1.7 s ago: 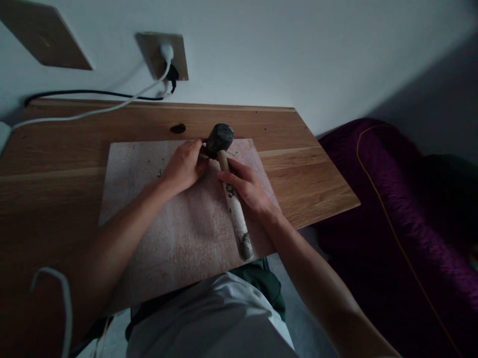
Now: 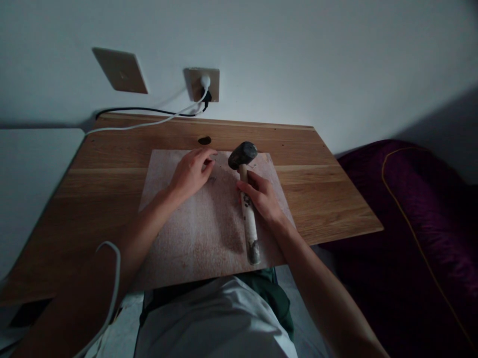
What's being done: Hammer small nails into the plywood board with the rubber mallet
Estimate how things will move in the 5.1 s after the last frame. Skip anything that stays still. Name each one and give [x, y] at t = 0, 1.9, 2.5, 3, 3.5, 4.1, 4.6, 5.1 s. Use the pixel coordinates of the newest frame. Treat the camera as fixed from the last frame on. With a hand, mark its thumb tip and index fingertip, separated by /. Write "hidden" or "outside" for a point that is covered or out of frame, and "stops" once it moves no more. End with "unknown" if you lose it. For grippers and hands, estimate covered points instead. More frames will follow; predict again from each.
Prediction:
left hand: [211, 162]/[217, 158] [212, 169]/[220, 168] [215, 174]/[225, 171] [215, 165]/[221, 163] [212, 161]/[218, 153] [216, 168]/[228, 162] [217, 169]/[225, 160] [223, 167]/[222, 164]

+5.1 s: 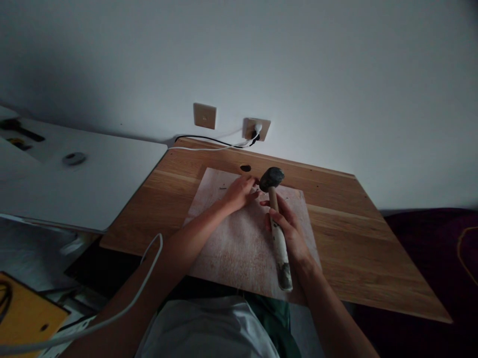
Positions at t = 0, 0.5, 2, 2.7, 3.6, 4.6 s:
left hand: [258, 192]/[258, 189] [257, 192]/[257, 190] [260, 197]/[260, 180] [257, 191]/[258, 190] [254, 190]/[256, 191] [261, 196]/[261, 181]

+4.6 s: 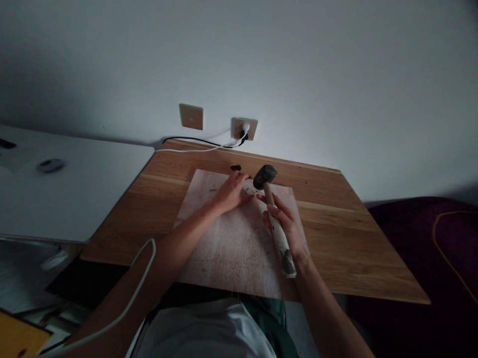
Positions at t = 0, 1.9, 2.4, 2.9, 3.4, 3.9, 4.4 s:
rubber mallet with wooden handle: [273, 214] [280, 213] [287, 246] [286, 255] [284, 260] stops
right hand: [267, 206]/[261, 191] [268, 219]/[280, 193] [275, 258]/[291, 234] [277, 248]/[283, 233] [277, 250]/[282, 234] stops

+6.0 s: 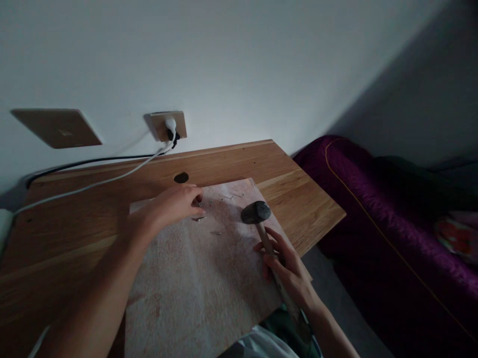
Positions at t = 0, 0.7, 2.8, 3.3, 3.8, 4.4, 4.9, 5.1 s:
rubber mallet with wooden handle: [273, 260] [269, 250] [228, 249] [261, 248] [264, 242] stops
plywood board: [208, 253] [208, 253] [208, 253] [228, 251] [234, 247] stops
small metal nail: hidden hidden [156, 234] [156, 234] [180, 216] [206, 198] stops
left hand: [200, 210]/[198, 207] [189, 208]/[189, 211] [172, 207]/[174, 199] [194, 203]/[198, 191] [184, 223]/[192, 213] [203, 203]/[210, 205] [206, 202]/[209, 203] [208, 204]/[208, 204]
right hand: [264, 251]/[262, 230] [261, 240]/[259, 222] [218, 250]/[219, 228] [249, 244]/[251, 229] [254, 238]/[255, 226] stops

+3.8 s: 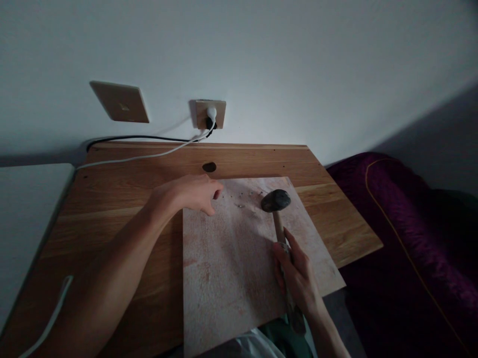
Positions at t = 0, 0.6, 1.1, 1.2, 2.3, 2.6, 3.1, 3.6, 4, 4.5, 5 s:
rubber mallet with wooden handle: [283, 249] [283, 249] [283, 249] [283, 249] [282, 249] [258, 236] [270, 244] [255, 236] [280, 237] stops
small metal nail: [203, 202] [230, 190] [231, 190] [232, 192] [234, 192] hidden hidden hidden hidden hidden hidden
small metal nail: [239, 206] [239, 206] [239, 206] [239, 206] [239, 206] [239, 206] [239, 206] [239, 206] [241, 206] [242, 204] [218, 184]
left hand: [206, 209]/[215, 202] [227, 194]/[233, 198] [229, 194]/[232, 195] [231, 197]/[231, 197] [228, 195]/[232, 198] [229, 206]/[233, 188] [231, 196]/[229, 197] [226, 206]/[225, 191] [240, 208]/[239, 209] [238, 204]/[236, 207] [215, 189]/[218, 191]
right hand: [275, 241]/[274, 230] [275, 241]/[273, 230] [275, 242]/[274, 230] [275, 241]/[274, 230] [273, 240]/[272, 227] [250, 233]/[250, 215] [261, 234]/[261, 222] [246, 231]/[248, 215] [272, 229]/[272, 218] [269, 232]/[268, 220] [269, 232]/[268, 220]

